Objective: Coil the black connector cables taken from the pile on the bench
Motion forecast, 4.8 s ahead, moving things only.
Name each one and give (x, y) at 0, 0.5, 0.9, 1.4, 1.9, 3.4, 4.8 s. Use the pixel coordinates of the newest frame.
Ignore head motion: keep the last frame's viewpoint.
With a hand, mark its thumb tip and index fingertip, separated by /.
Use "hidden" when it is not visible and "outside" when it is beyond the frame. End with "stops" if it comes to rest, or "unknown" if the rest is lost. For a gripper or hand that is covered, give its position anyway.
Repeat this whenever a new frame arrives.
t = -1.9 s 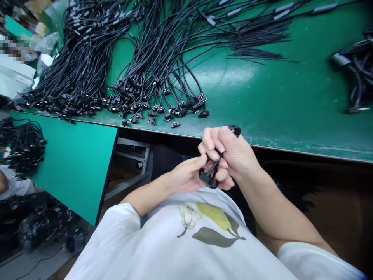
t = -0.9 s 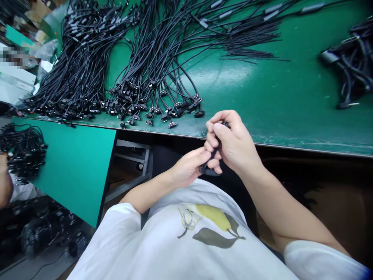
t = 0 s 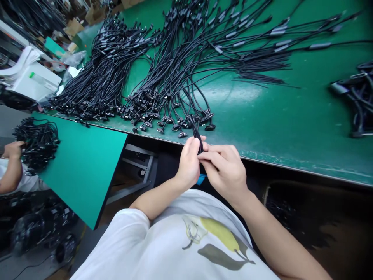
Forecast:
black connector cable: (199, 142) (230, 156) (229, 154) (231, 159) (228, 144) (235, 131) (228, 140)
left hand: (199, 137)/(204, 139) (233, 170)/(225, 177) (225, 158)/(222, 170) (224, 164)/(225, 178) (223, 148)/(218, 160) (231, 131)/(239, 131) (225, 150)/(237, 146)
right hand: (205, 158)/(197, 158) (218, 151)/(207, 156) (219, 152)/(219, 158) (222, 157)/(216, 159) (248, 140)/(241, 133) (236, 140)/(235, 140) (235, 142)/(235, 149)

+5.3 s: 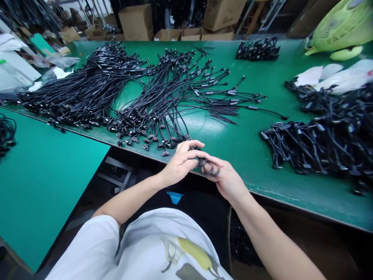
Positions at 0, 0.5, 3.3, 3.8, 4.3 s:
black connector cable: (203, 163) (195, 184) hidden hidden hidden
black connector cable: hidden hidden hidden (183, 9) outside
left hand: (198, 164)/(211, 162) (201, 160)/(202, 176) (156, 117)/(157, 115) (149, 114)/(150, 104) (158, 81)/(165, 91)
right hand: (205, 158)/(206, 168) (199, 168)/(203, 178) (229, 116)/(224, 109) outside outside

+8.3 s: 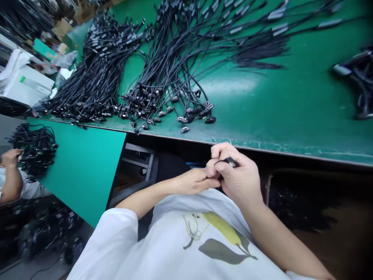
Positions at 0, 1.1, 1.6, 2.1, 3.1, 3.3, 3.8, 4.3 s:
black connector cable: (223, 166) (190, 140) (189, 141) (222, 159) (227, 157) (234, 155) (231, 163) (226, 149)
left hand: (221, 179)/(214, 185) (191, 139)/(200, 148) (189, 139)/(196, 147) (217, 159)/(228, 168) (221, 151)/(229, 173) (220, 156)/(233, 170) (230, 162)/(236, 174) (225, 148)/(221, 164)
right hand: (212, 157)/(218, 160) (201, 160)/(204, 146) (201, 164)/(198, 160) (238, 127)/(223, 144) (243, 142)/(233, 145) (263, 125)/(244, 145) (232, 127)/(244, 126) (242, 126)/(241, 119)

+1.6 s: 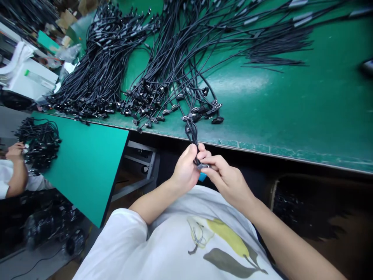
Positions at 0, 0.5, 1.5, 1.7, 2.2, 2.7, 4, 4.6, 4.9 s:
black connector cable: (194, 143) (231, 165) (237, 163) (244, 161) (241, 170) (235, 154) (223, 128) (214, 135) (224, 131)
black twist tie: hidden hidden hidden hidden hidden hidden hidden (285, 61) (235, 131)
left hand: (195, 141)/(202, 150) (226, 164)/(236, 174) (230, 156)/(237, 179) (229, 161)/(242, 176) (240, 168)/(245, 181) (234, 153)/(229, 169) (221, 130)/(218, 145) (213, 139)/(211, 152) (223, 136)/(227, 135)
right hand: (206, 168)/(204, 163) (253, 132)/(232, 148) (257, 148)/(244, 150) (282, 131)/(257, 151) (244, 130)/(257, 130) (255, 130)/(254, 121) (283, 78)/(290, 79) (298, 63)/(305, 66) (248, 125)/(246, 127)

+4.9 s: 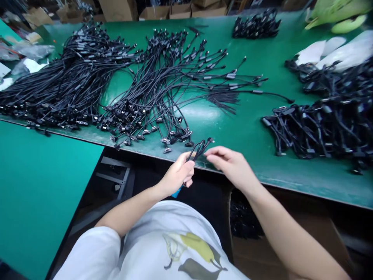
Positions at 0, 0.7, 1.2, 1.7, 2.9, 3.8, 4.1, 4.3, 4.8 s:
black connector cable: (195, 155) (187, 172) (187, 179) hidden (182, 177) (197, 166) (208, 174) (209, 178) (213, 180)
black twist tie: (202, 155) hidden hidden hidden hidden (196, 170) (206, 177) (209, 181) hidden
left hand: (195, 160)/(197, 158) (187, 171)/(191, 178) (191, 179)/(192, 184) (194, 184)/(191, 186) (178, 158)/(197, 176) (202, 183)/(198, 167) (208, 188)/(210, 186) (209, 185)/(212, 187) (211, 172)/(204, 191)
right hand: (211, 151)/(209, 152) (200, 176)/(195, 175) (196, 189)/(190, 183) (196, 189)/(191, 185) (193, 173)/(195, 181) (198, 169)/(201, 183) (212, 158)/(211, 153) (211, 156)/(217, 151) (222, 149)/(219, 152)

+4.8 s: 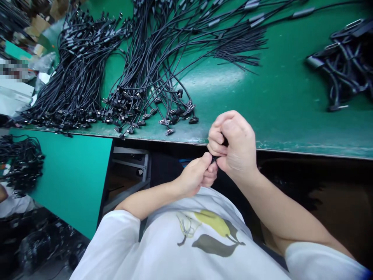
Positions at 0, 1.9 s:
left hand: (213, 149)/(210, 170) (154, 110)/(151, 106)
right hand: (218, 120)/(220, 124) (220, 68)/(207, 69)

